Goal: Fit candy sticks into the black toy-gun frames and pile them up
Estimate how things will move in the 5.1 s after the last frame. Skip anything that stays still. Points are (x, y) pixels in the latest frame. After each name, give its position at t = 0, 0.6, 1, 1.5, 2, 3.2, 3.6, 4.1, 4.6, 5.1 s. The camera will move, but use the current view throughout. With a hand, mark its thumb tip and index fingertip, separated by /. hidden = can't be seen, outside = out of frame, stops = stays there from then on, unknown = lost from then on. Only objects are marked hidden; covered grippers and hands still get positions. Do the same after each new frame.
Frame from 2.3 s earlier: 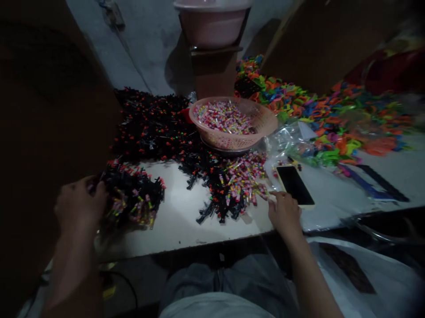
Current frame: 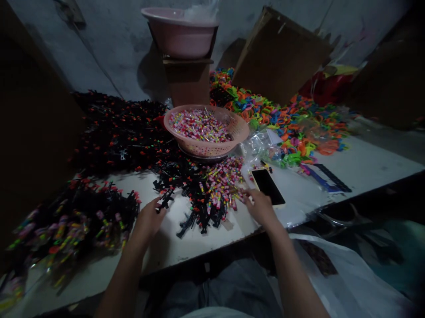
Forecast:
black toy-gun frame: (165, 201) (176, 217) (180, 222) (179, 231) (177, 232) hidden hidden hidden hidden hidden
pink candy stick: hidden (236, 206) (203, 236) (207, 239) (207, 243) hidden hidden hidden hidden hidden
black toy-gun frame: hidden hidden hidden hidden hidden hidden hidden (173, 224) (177, 232) (182, 230)
left hand: (163, 208)/(161, 198) (172, 228)/(173, 224) (194, 237)/(190, 227) (196, 243)/(192, 234) (198, 243)/(193, 234) (100, 210)/(91, 199) (163, 196)/(158, 188) (159, 233)/(168, 220) (172, 239)/(173, 226) (191, 245)/(189, 230)
right hand: (247, 196)/(244, 192) (235, 208)/(232, 206) (207, 241)/(204, 239) (209, 244)/(207, 240) (209, 247)/(207, 246) (230, 210)/(229, 206) (233, 209)/(237, 208) (236, 208)/(237, 208) (197, 242)/(192, 238) (198, 246)/(194, 241)

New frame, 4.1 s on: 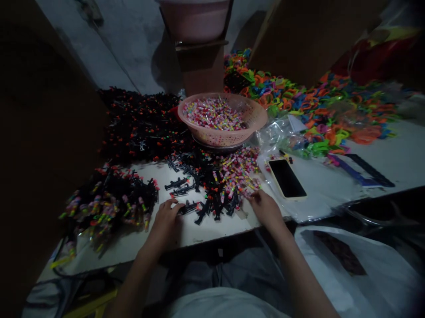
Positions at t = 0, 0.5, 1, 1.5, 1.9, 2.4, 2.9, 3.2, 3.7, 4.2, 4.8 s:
black toy-gun frame: (188, 208) (192, 216) (196, 214) (191, 218) (190, 220) (193, 224) (94, 199) (93, 185) hidden hidden hidden
pink candy stick: hidden (208, 223) (208, 225) (215, 224) (217, 226) (217, 231) hidden hidden hidden hidden hidden
black toy-gun frame: (177, 184) (177, 184) (177, 184) (177, 184) (177, 184) (177, 184) (177, 184) (177, 184) (177, 183) (197, 209) (196, 212)
pink candy stick: hidden hidden hidden hidden hidden hidden hidden (247, 201) (248, 205) (219, 219) (221, 223)
left hand: (176, 216)/(184, 205) (188, 222)/(188, 211) (205, 228)/(202, 214) (206, 225)/(198, 212) (207, 229)/(198, 217) (207, 227)/(210, 223) (110, 198)/(105, 195) (108, 183)/(94, 171) (175, 190)/(175, 186) (206, 216)/(204, 206) (213, 223)/(208, 215)
right hand: (250, 197)/(251, 197) (211, 225)/(206, 222) (212, 229)/(207, 224) (219, 228)/(216, 224) (220, 232)/(220, 230) (215, 235)/(215, 233) (244, 202)/(245, 193) (247, 205)/(249, 205) (249, 206)/(245, 203) (222, 222)/(218, 220) (225, 223)/(220, 224)

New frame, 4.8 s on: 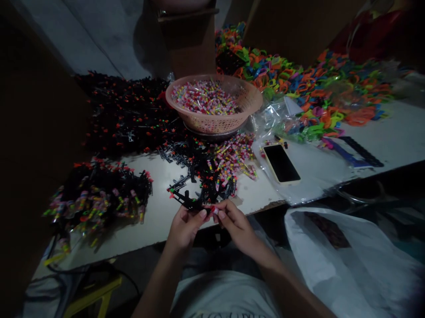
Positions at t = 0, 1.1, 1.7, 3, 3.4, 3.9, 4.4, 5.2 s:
black toy-gun frame: (189, 202) (106, 192) hidden hidden hidden hidden hidden hidden
black toy-gun frame: (178, 185) (178, 185) (178, 185) (196, 205) (186, 203) (185, 206) (186, 207) (190, 213)
pink candy stick: hidden hidden (248, 185) (212, 213) (222, 213) (214, 213) (214, 214) (213, 216)
left hand: (206, 212)/(201, 205) (123, 187)/(115, 184) (176, 190)/(174, 183) (203, 210)/(204, 206) (202, 210)/(196, 204) (204, 213)/(196, 208) (208, 213)/(201, 211) (207, 211)/(208, 207)
right hand: (219, 212)/(214, 213) (245, 175)/(247, 166) (246, 186)/(246, 183) (210, 214)/(206, 211) (219, 208)/(223, 212) (218, 214)/(212, 212) (219, 216)/(210, 216) (210, 221)/(212, 219)

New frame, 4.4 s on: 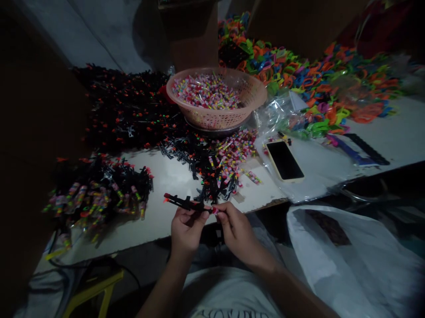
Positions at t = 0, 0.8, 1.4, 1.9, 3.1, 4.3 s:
black toy-gun frame: (187, 204) (192, 210) (112, 184) hidden hidden hidden
pink candy stick: (253, 178) (253, 178) (253, 178) (252, 182) (213, 207) (221, 212)
left hand: (210, 210)/(203, 208) (209, 208)/(210, 204) (131, 185)/(128, 193) unknown
right hand: (221, 213)/(212, 212) (212, 217)/(214, 216) (238, 188)/(240, 178) (250, 184)/(250, 180) (214, 211)/(211, 207) (219, 217)/(222, 219)

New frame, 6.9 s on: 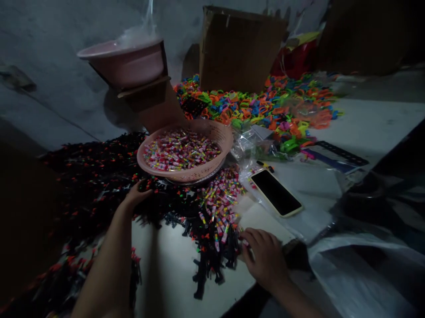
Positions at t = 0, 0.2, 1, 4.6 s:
handful of black toy-gun frames: (151, 187) (153, 194) (156, 218) hidden
bunch of candy-filled toy guns: (73, 287) (73, 287) (73, 287) outside
left hand: (154, 190)/(146, 181) (153, 199)/(148, 185) (149, 207)/(145, 205) outside
right hand: (247, 244)/(239, 237) (246, 245)/(239, 238) (248, 248)/(241, 240) outside/(121, 289)

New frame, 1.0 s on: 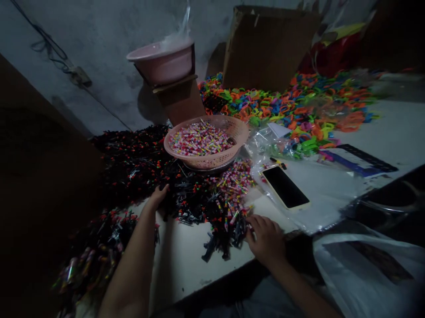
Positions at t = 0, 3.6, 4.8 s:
bunch of candy-filled toy guns: (100, 252) (129, 260) (131, 274)
left hand: (170, 184)/(166, 183) (100, 267)/(98, 255) (93, 286)/(94, 272)
right hand: (250, 228)/(245, 220) (122, 262)/(147, 238) unknown

